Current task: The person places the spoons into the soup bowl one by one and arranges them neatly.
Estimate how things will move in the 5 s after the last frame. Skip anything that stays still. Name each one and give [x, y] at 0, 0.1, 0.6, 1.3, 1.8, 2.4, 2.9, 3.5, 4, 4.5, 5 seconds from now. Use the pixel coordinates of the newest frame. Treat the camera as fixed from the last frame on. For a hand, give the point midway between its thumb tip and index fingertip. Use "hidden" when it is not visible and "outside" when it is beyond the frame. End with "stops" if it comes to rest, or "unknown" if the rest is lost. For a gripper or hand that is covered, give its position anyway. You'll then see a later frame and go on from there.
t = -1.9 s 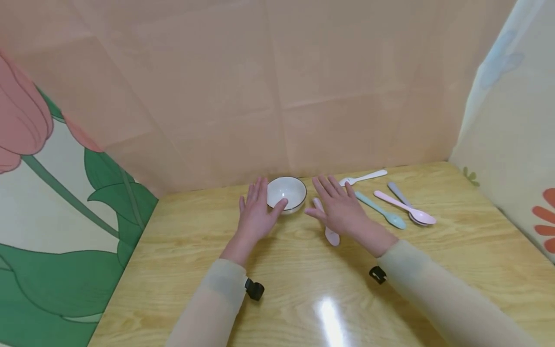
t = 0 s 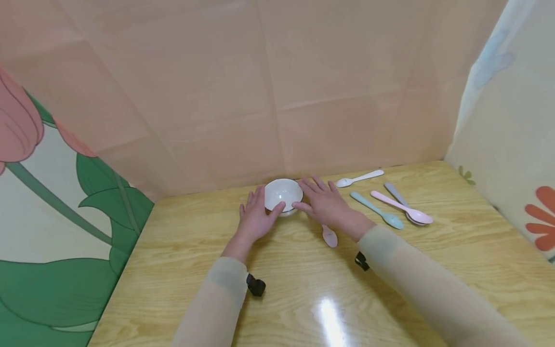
white bowl with dark rim: [284, 197] [283, 197] [284, 202] [287, 209] [288, 213] stops
left hand: [283, 194] [283, 195] [284, 200] [288, 207] [291, 213] stops

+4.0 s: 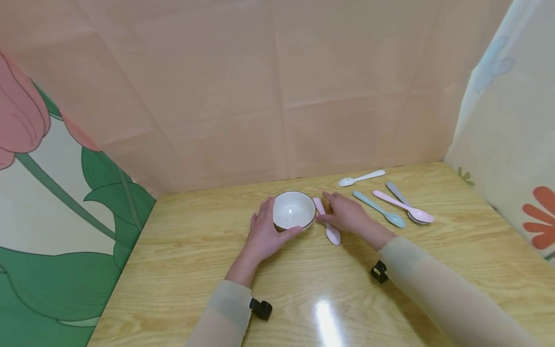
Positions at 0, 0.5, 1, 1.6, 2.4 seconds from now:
pink plastic spoon: [327, 221] [328, 221] [331, 219] [336, 215] [335, 202]
right hand: [330, 206] [333, 217] [338, 216] [339, 206] [339, 188]

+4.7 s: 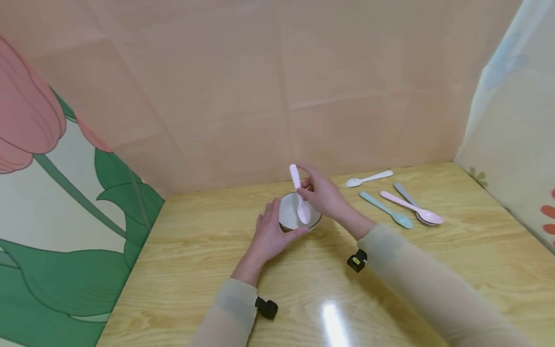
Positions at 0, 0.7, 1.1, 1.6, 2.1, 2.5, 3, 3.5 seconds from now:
pink plastic spoon: [300, 194] [294, 200] stops
right hand: [307, 176] [301, 186] [300, 186] [300, 190] [300, 191] [303, 189] [311, 184] [328, 180]

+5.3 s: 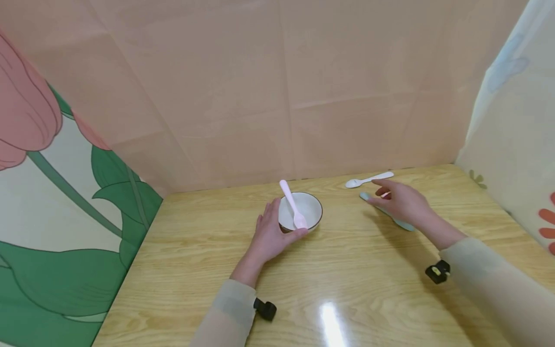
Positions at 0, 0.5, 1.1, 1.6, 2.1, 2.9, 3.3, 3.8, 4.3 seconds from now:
teal plastic spoon: [387, 211] [387, 211] [386, 211] [384, 213] [384, 211] [381, 204] [375, 200] [370, 194] [358, 189]
right hand: [379, 189] [385, 195] [384, 200] [385, 202] [387, 200] [383, 188] [379, 180] [373, 173] [364, 167]

